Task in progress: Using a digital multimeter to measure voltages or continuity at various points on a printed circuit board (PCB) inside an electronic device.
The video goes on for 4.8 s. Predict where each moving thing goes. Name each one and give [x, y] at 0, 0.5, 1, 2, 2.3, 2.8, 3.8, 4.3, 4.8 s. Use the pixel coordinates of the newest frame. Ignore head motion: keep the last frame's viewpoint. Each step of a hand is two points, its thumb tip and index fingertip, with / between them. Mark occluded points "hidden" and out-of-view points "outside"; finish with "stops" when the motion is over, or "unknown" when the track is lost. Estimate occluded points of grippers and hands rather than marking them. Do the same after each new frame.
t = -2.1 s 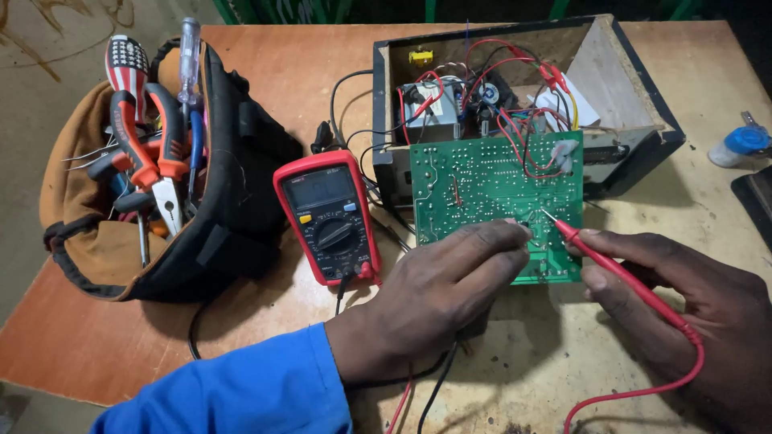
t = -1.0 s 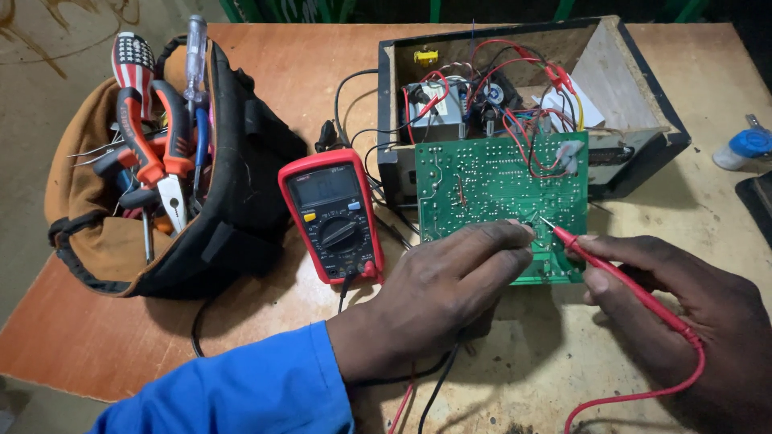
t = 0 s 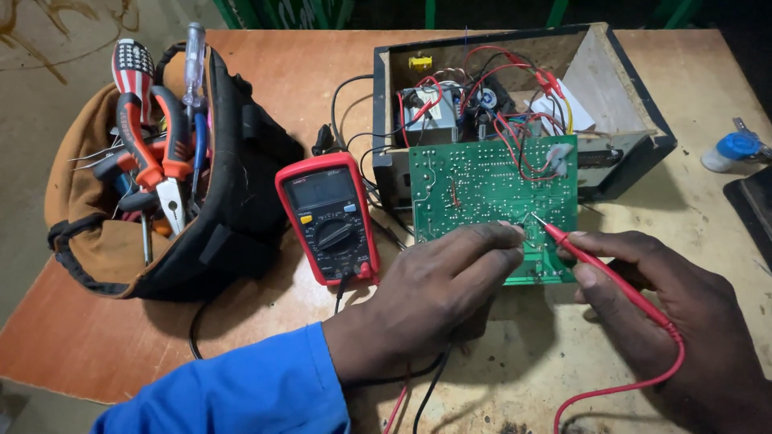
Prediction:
red multimeter probe: [608, 272] [609, 273] [611, 274] [580, 266] [520, 260] [535, 250] [552, 264] [560, 245] [526, 227]
left hand: [497, 274]/[515, 257] [498, 276]/[516, 256] [499, 274]/[516, 255] [525, 368]/[519, 349] [426, 265]/[429, 256] [402, 235]/[414, 235] [408, 232]/[422, 229] [409, 225]/[423, 209] [396, 223]/[418, 209]
right hand: [583, 274]/[573, 244] [583, 274]/[572, 246] [585, 274]/[574, 242] [550, 266]/[553, 240] [495, 261]/[489, 231] [513, 238]/[515, 219] [526, 259]/[530, 232] [536, 239]/[538, 221] [511, 233]/[507, 198]

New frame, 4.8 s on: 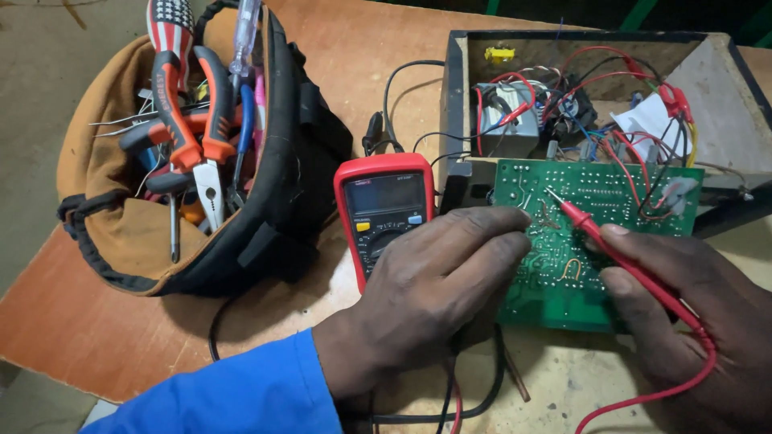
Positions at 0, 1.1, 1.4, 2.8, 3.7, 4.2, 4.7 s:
red multimeter probe: [635, 270] [632, 273] [634, 272] [632, 275] outside outside [752, 352]
black multimeter probe: hidden hidden hidden hidden hidden [643, 256] [629, 269]
left hand: [511, 261]/[527, 242] [504, 252]/[522, 241] [507, 253]/[523, 241] [509, 255]/[520, 247] [587, 311]/[621, 287] [607, 307]/[631, 281] [583, 313]/[616, 292]
right hand: [613, 274]/[612, 232] [614, 281]/[608, 237] [615, 287]/[609, 237] [616, 290]/[605, 237] [741, 296]/[743, 265] [732, 313]/[711, 267] [697, 328]/[686, 278]

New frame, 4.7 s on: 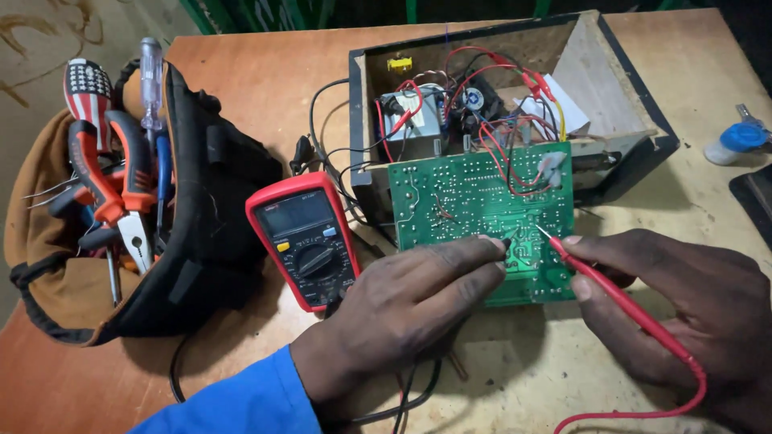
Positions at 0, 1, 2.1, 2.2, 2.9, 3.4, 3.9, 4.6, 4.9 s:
red multimeter probe: [624, 300] [616, 302] [623, 294] [622, 297] [637, 282] [642, 268] [646, 268] [647, 261] [652, 264]
right hand: [580, 286]/[566, 243] [563, 288]/[556, 244] [558, 267]/[552, 242] [559, 270]/[550, 242] [566, 264]/[556, 233] [570, 254]/[554, 231] [573, 251]/[557, 231] [572, 246]/[557, 230] [569, 245]/[556, 230]

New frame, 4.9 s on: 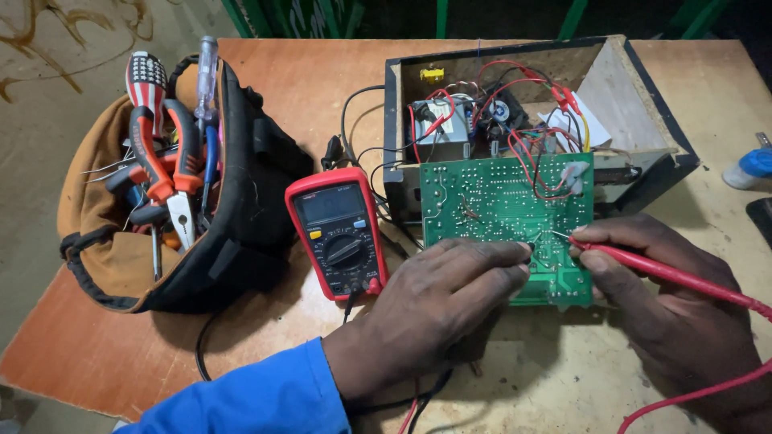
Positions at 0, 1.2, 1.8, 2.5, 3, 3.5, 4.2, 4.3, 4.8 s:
right hand: [590, 253]/[576, 239] [593, 249]/[584, 233] [589, 252]/[583, 233] [590, 253]/[581, 234] [589, 257]/[576, 239] [589, 257]/[576, 236] [595, 248]/[590, 227] [598, 240]/[591, 224] [590, 245]/[582, 229]

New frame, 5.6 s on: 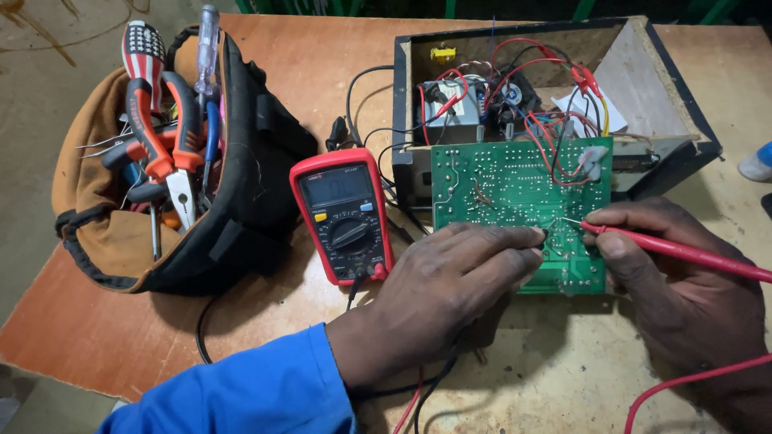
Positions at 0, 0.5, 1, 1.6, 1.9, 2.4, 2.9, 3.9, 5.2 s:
red multimeter probe: [682, 251] [683, 250] [683, 258] [683, 258] [684, 258] [682, 258] [682, 262] [680, 264] [677, 297]
black multimeter probe: [544, 233] [544, 232] [544, 233] [544, 232] [544, 232] [544, 234] [544, 234] [549, 236] [569, 234]
left hand: [515, 280]/[538, 258] [513, 282]/[536, 257] [512, 283]/[535, 258] [514, 283]/[537, 257] [512, 280]/[539, 257] [514, 282]/[537, 259] [517, 283]/[538, 260] [519, 284]/[542, 258] [533, 285]/[564, 255]
right hand: [606, 233]/[594, 221] [611, 234]/[608, 217] [609, 238]/[602, 221] [607, 237]/[599, 221] [607, 239]/[599, 223] [605, 238]/[600, 222] [602, 238]/[597, 222] [597, 242]/[596, 223] [606, 254]/[617, 236]

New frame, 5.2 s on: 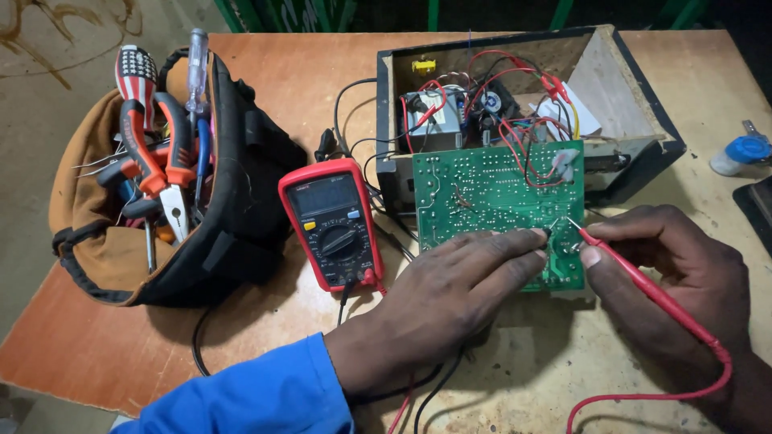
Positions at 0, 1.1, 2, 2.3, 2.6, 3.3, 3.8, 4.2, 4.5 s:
red multimeter probe: [651, 289] [649, 291] [648, 291] [645, 289] [643, 288] [643, 288] [645, 288] [620, 290] [621, 290]
black multimeter probe: [546, 233] [545, 233] [547, 232] [546, 233] [546, 231] [547, 232] [518, 242] [516, 233] [518, 233]
left hand: [515, 283]/[542, 253] [515, 288]/[541, 256] [516, 289]/[542, 255] [514, 288]/[541, 256] [514, 289]/[541, 253] [516, 288]/[542, 253] [483, 300]/[511, 267] [482, 287]/[512, 257] [487, 286]/[513, 251]
right hand: [585, 251]/[594, 233] [584, 254]/[588, 236] [585, 252]/[594, 235] [583, 253]/[593, 234] [582, 255]/[586, 237] [583, 256]/[585, 238] [584, 247]/[607, 234] [570, 262]/[583, 243] [570, 260]/[584, 239]

